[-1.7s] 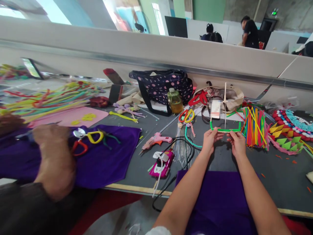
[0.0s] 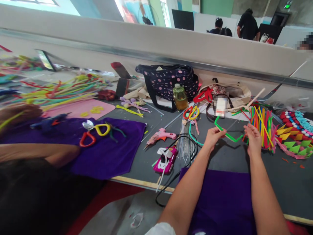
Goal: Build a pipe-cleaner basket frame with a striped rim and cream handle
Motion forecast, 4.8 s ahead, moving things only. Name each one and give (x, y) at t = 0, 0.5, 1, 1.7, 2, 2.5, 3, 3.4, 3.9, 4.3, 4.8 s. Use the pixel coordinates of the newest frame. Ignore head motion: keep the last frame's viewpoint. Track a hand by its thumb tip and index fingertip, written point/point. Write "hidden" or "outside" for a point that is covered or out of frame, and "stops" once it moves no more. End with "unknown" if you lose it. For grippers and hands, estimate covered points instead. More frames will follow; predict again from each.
wire basket frame with green rim and cream handle: (233, 123) (241, 135) (237, 133) (239, 127) (239, 126) (238, 127) (237, 126) (240, 130) (239, 139) (231, 125) (231, 133)
left hand: (227, 131)/(226, 131) (228, 139)/(227, 139) (223, 131)/(222, 132) (223, 128)/(220, 121) (222, 126)/(221, 122) (223, 127)/(221, 123) (220, 126)/(222, 123) (224, 128)/(224, 129) (225, 130)/(226, 134) (217, 125)/(218, 126) (220, 126)/(220, 128)
right hand: (247, 128)/(249, 125) (259, 129)/(259, 130) (257, 128)/(256, 130) (264, 131)/(264, 129) (263, 131)/(264, 129) (264, 132)/(264, 130) (264, 131)/(264, 129) (263, 129)/(262, 132) (258, 130)/(259, 133) (246, 131)/(244, 129) (242, 133)/(241, 130)

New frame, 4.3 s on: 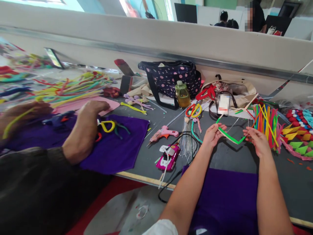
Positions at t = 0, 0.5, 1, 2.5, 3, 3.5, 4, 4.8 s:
wire basket frame with green rim and cream handle: (234, 124) (234, 132) (231, 135) (232, 135) (232, 135) (232, 135) (232, 135) (231, 138)
left hand: (219, 123)/(221, 125) (223, 125)/(223, 126) (219, 129)/(220, 131) (212, 119)/(211, 118) (215, 120)/(215, 119) (218, 121)/(217, 120) (219, 122)/(218, 121) (231, 131)/(232, 130)
right hand: (250, 130)/(247, 128) (246, 132)/(245, 129) (242, 135)/(241, 133) (298, 136)/(295, 134) (273, 136)/(274, 137) (273, 134)/(272, 137) (271, 137)/(272, 138) (269, 128)/(269, 129)

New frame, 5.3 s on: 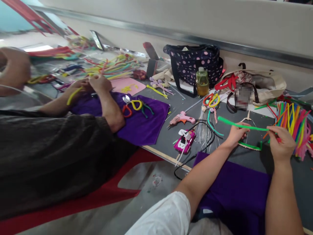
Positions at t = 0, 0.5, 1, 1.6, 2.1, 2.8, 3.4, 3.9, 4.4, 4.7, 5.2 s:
wire basket frame with green rim and cream handle: (248, 135) (248, 135) (248, 135) (248, 135) (248, 135) (248, 134) (249, 131) (251, 120) (254, 117) (256, 125) (274, 127)
green pipe cleaner: (246, 127) (225, 136) (245, 121) (257, 126) (267, 127) (258, 129) (302, 143) (296, 130) (289, 115) (284, 144) (305, 112)
left hand: (251, 127)/(251, 127) (251, 126)/(251, 126) (247, 119)/(249, 120) (243, 118)/(244, 119) (246, 119)/(244, 119) (248, 137)/(245, 138) (249, 134)/(248, 136) (251, 122)/(250, 125) (248, 122)/(249, 121) (255, 129)/(256, 127) (235, 118)/(234, 115)
right hand: (269, 131)/(267, 128) (253, 133)/(250, 130) (267, 129)/(268, 125) (265, 126)/(263, 127) (271, 126)/(269, 127) (270, 127)/(268, 129) (311, 136)/(304, 140) outside (303, 135)/(295, 128) (276, 131)/(276, 126) (308, 141)/(299, 135)

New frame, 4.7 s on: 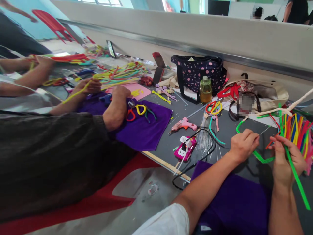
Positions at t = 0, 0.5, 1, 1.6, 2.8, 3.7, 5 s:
wire basket frame with green rim and cream handle: (259, 134) (278, 138) (239, 135) (270, 133) (255, 117) (254, 117) hidden
green pipe cleaner: (289, 157) (309, 124) (262, 146) (296, 143) (292, 137) (276, 133) (248, 133)
left hand: (258, 139)/(259, 137) (237, 127)/(237, 123) (244, 131)/(246, 132) (257, 146)/(264, 139) (254, 135)/(253, 124) (253, 133)/(253, 123) unknown
right hand: (280, 142)/(280, 137) outside/(304, 148) (264, 144)/(257, 141) (296, 138)/(289, 135) outside/(299, 138) (299, 142)/(299, 144) (252, 147)/(251, 143)

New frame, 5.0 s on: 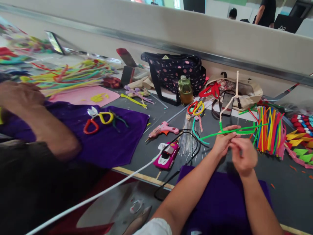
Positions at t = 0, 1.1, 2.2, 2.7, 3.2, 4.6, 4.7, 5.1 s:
wire basket frame with green rim and cream handle: hidden (233, 119) (234, 125) (233, 126) (233, 126) (228, 141) stops
right hand: (233, 146)/(232, 141) (263, 129)/(261, 131) (247, 131)/(249, 133) (245, 132)/(248, 134) (246, 133)/(248, 135) (238, 134)/(234, 131) stops

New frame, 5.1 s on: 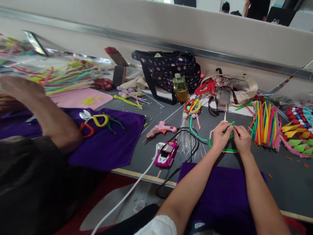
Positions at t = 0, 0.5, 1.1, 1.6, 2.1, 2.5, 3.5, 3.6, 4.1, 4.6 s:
wire basket frame with green rim and cream handle: (224, 138) (225, 138) (224, 138) (226, 139) (226, 140) (227, 141) (230, 139) (231, 140) (229, 145) (227, 141)
green pipe cleaner: (231, 131) (230, 132) (231, 134) (232, 138) (231, 140) (233, 142) (230, 136) (230, 136) (228, 135) (222, 135)
left hand: (232, 127)/(235, 126) (231, 126)/(233, 126) (231, 125)/(232, 126) (236, 128)/(235, 133) (237, 131)/(234, 134) (240, 136)/(235, 134) (225, 122)/(222, 125) (225, 122)/(222, 126) (229, 123)/(225, 126) (218, 119)/(217, 123)
right hand: (234, 129)/(231, 126) (232, 130)/(229, 127) (239, 127)/(236, 124) (235, 128)/(233, 126) (235, 130)/(235, 130) (238, 127)/(238, 128) (253, 124)/(252, 126) (252, 124)/(251, 126) (245, 126)/(244, 128) (240, 131)/(238, 134)

